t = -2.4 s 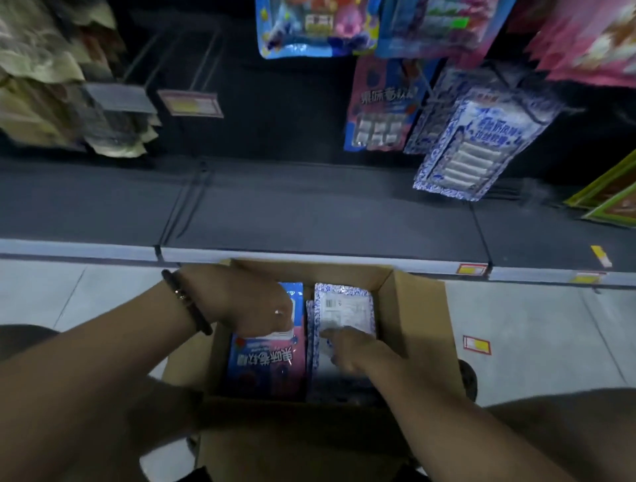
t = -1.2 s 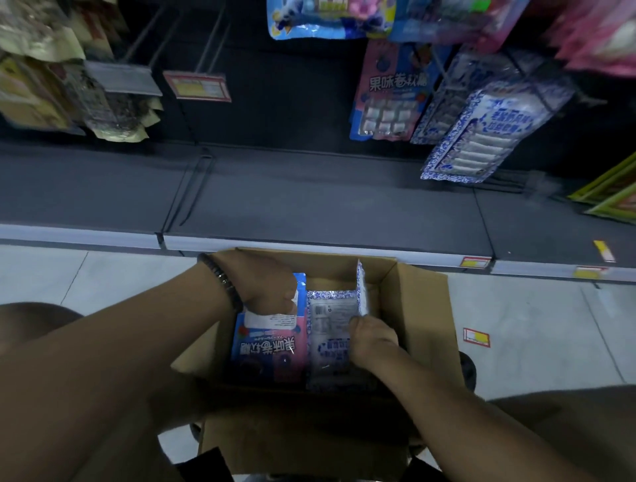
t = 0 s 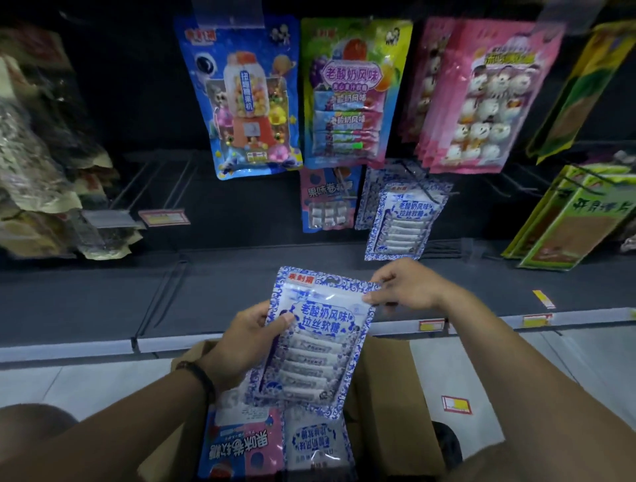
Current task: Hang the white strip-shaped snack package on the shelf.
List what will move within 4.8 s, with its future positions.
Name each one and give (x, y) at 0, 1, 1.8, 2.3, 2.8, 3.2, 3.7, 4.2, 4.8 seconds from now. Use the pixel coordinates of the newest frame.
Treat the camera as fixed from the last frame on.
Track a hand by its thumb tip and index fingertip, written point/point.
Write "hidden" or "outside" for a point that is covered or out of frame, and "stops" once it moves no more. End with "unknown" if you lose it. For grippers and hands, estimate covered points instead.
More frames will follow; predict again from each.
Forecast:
white and blue strip candy package: (316, 341) (412, 253) (409, 235) (405, 226) (411, 217) stops
white and blue strip candy package: (318, 439) (318, 439) (318, 439) (318, 439) (318, 439) (318, 439) (314, 431) (310, 423) (309, 388)
left hand: (291, 316)/(299, 312) (413, 201)/(401, 214) (409, 185)/(396, 189) (384, 208)/(370, 205) (280, 338)/(275, 331) (241, 393)/(246, 380) unknown
right hand: (363, 298)/(378, 303) (455, 201)/(453, 215) (435, 217)/(437, 213) (409, 235)/(409, 243) (340, 315)/(340, 320) (300, 410)/(303, 416) unknown

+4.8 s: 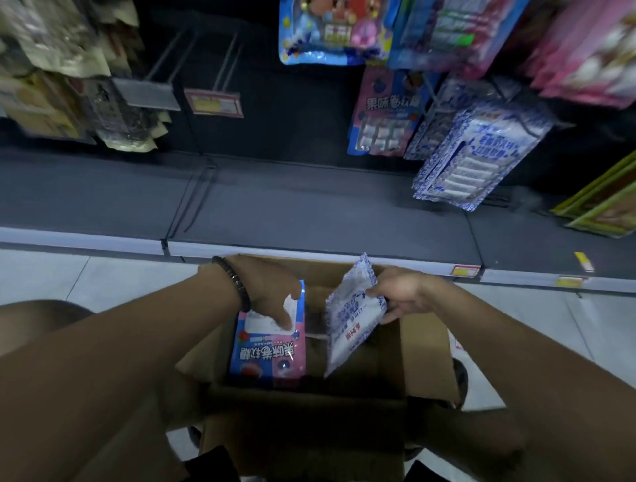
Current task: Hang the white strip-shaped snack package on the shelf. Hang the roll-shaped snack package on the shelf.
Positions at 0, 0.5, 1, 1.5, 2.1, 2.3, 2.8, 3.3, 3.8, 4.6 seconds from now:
white and blue strip candy package: (352, 314) (355, 261) (358, 250) (437, 226) (491, 194) (489, 189) (478, 189) (470, 173) (482, 168) (482, 168)
left hand: (292, 324)/(294, 301) (312, 306)/(334, 261) (328, 218)/(333, 234) (432, 163)/(430, 183) (541, 126)/(487, 121) (530, 126)/(485, 119) (514, 124)/(478, 118) (489, 115)/(471, 124) (394, 187)/(401, 194) (258, 284)/(263, 284)
right hand: (368, 294)/(362, 296) (386, 249)/(382, 253) (429, 190)/(409, 215) (503, 154)/(543, 181) (569, 143)/(567, 172) (572, 138)/(560, 158) (545, 150)/(568, 140) (508, 155)/(517, 147) (472, 187)/(470, 182) (303, 320)/(303, 318)

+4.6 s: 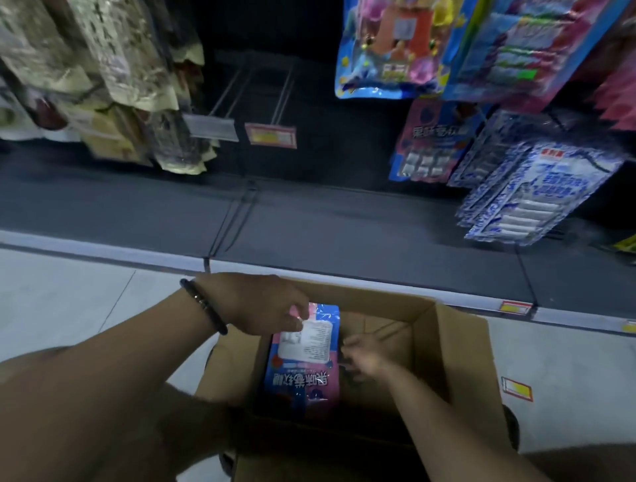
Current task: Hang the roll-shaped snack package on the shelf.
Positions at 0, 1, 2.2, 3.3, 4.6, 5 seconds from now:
pink and blue roll candy package: (304, 360) (297, 352) (387, 247) (492, 187) (458, 160) (451, 163)
left hand: (305, 315)/(308, 314) (297, 313)/(289, 307) (355, 228)/(361, 239) (480, 145)/(472, 158) (450, 129)/(416, 131) (403, 222)/(393, 229)
right hand: (341, 350)/(340, 348) (312, 370)/(309, 361) (436, 239)/(424, 254) (525, 149)/(520, 171) (466, 188)/(469, 185) (438, 221)/(438, 227)

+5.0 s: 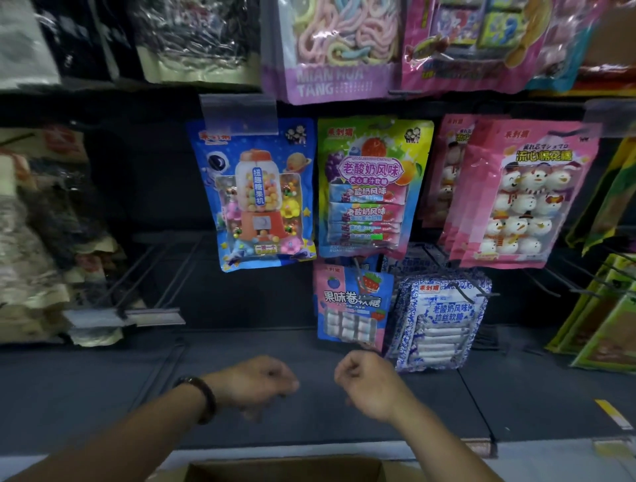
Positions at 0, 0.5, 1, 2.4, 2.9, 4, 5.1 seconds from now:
pink and blue roll candy package: outside outside outside outside outside (356, 347) (356, 309)
left hand: (297, 385)/(290, 393) outside outside outside (217, 452)/(211, 475) (346, 314)/(345, 322) (348, 273)/(345, 287)
right hand: (337, 375)/(337, 382) (292, 474)/outside outside outside (325, 474)/(318, 460) (389, 306)/(387, 315) (384, 296)/(390, 284)

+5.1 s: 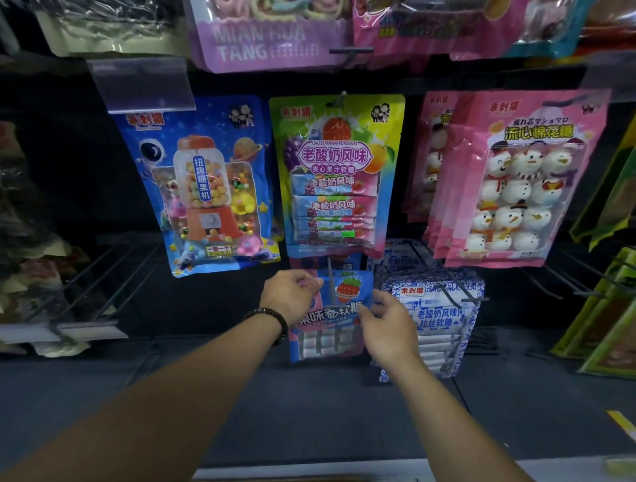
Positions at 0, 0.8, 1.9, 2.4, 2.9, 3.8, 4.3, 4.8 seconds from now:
pink and blue roll candy package: outside outside outside outside outside outside outside (304, 418)
left hand: (320, 275)/(317, 291) (261, 396)/(252, 400) outside outside outside outside (171, 472)/outside (277, 356)/(274, 371)
right hand: (359, 301)/(367, 287) (306, 382)/(307, 379) outside outside outside outside (265, 467)/(266, 481) (334, 355)/(339, 368)

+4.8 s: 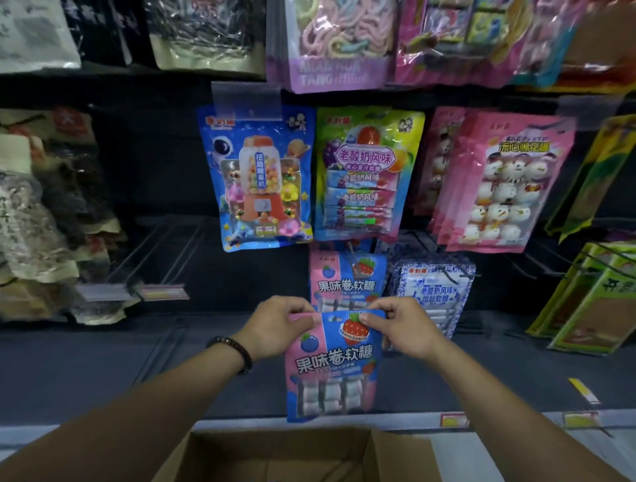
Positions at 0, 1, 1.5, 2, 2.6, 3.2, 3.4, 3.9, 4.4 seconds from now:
pink and blue roll candy package: (334, 365) (347, 301) (348, 288) stops
pink and blue roll candy package: outside outside outside outside outside outside outside (265, 400) (306, 378)
left hand: (317, 314)/(314, 325) (338, 260)/(338, 270) (319, 284)/(307, 277) (189, 481)/outside (180, 464)/(163, 468) (187, 454)/(173, 453) (187, 476)/(180, 454) (241, 402)/(251, 396) (281, 330)/(290, 334)
right hand: (361, 314)/(364, 324) (380, 280)/(394, 264) (354, 328)/(353, 329) (283, 412)/(284, 419) outside outside (261, 461)/(252, 462) (319, 375)/(315, 388) (336, 318)/(346, 314)

